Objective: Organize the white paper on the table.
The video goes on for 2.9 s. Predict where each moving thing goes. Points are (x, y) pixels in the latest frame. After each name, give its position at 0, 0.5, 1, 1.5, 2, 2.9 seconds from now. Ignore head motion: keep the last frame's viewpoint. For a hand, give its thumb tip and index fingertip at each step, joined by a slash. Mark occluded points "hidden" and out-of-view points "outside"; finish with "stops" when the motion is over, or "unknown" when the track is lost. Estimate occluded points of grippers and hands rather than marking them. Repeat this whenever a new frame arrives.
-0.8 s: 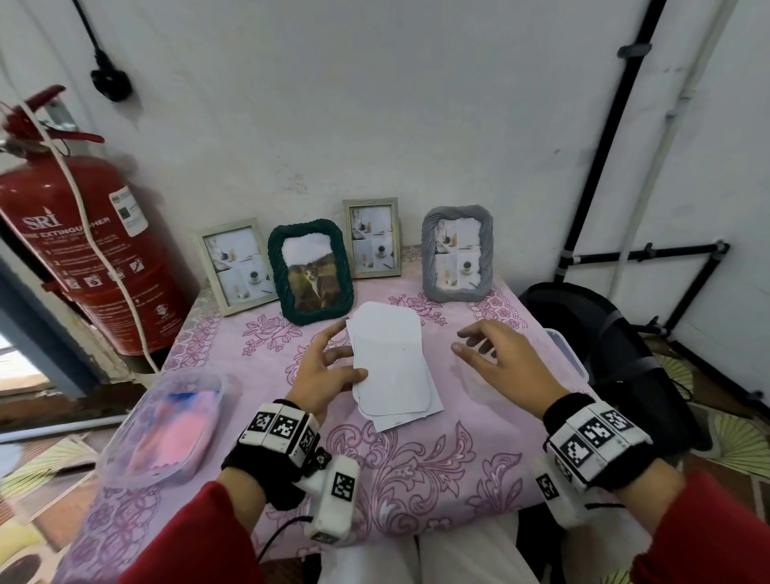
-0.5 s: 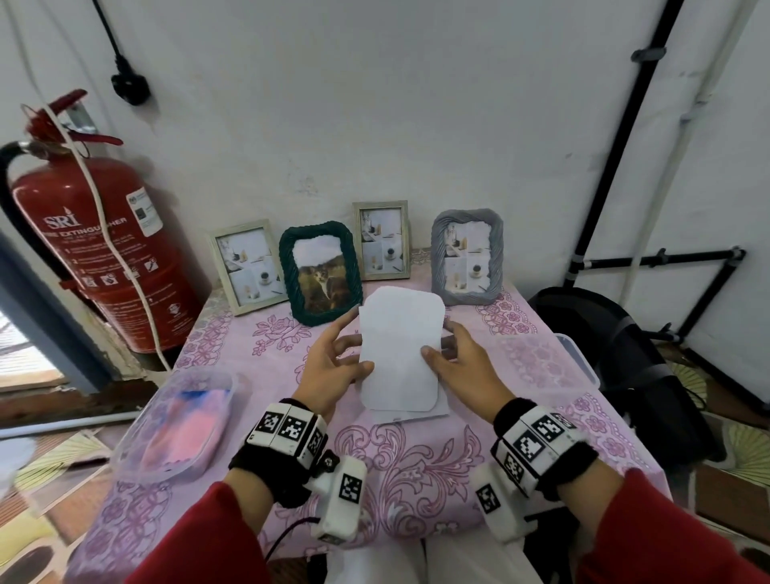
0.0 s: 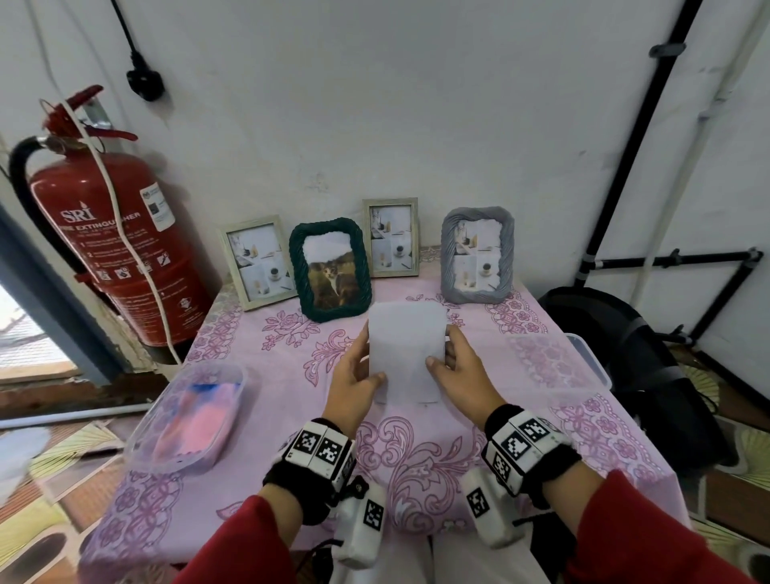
stack of white paper: (407, 352) (408, 352) (441, 312) (534, 320) (534, 344) (520, 344)
left hand: (379, 379)/(371, 322) (376, 373)/(375, 339) (407, 338)/(402, 297) (491, 342)/(493, 302) (499, 365)/(499, 327) (503, 361)/(479, 325)
right hand: (432, 360)/(429, 333) (437, 364)/(437, 334) (472, 322)/(475, 282) (562, 332)/(569, 295) (565, 353)/(565, 325) (575, 349)/(568, 324)

